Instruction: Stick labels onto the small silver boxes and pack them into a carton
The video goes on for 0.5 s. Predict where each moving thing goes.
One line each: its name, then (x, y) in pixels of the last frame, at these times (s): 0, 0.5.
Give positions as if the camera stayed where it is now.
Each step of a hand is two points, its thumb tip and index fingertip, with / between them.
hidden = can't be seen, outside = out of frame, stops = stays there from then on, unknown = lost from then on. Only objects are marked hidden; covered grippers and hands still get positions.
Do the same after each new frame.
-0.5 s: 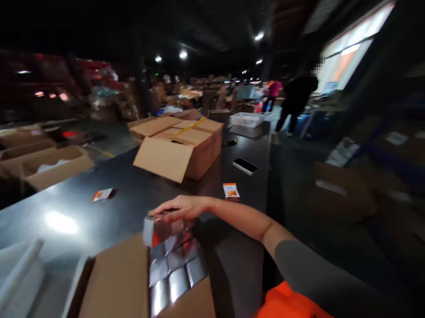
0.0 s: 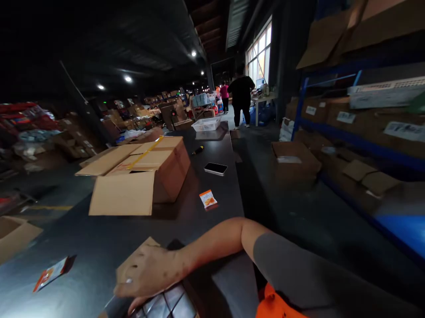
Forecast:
small silver box: (118, 278) (115, 266)
right hand: (121, 315)/(120, 289) (111, 291)/(123, 267)

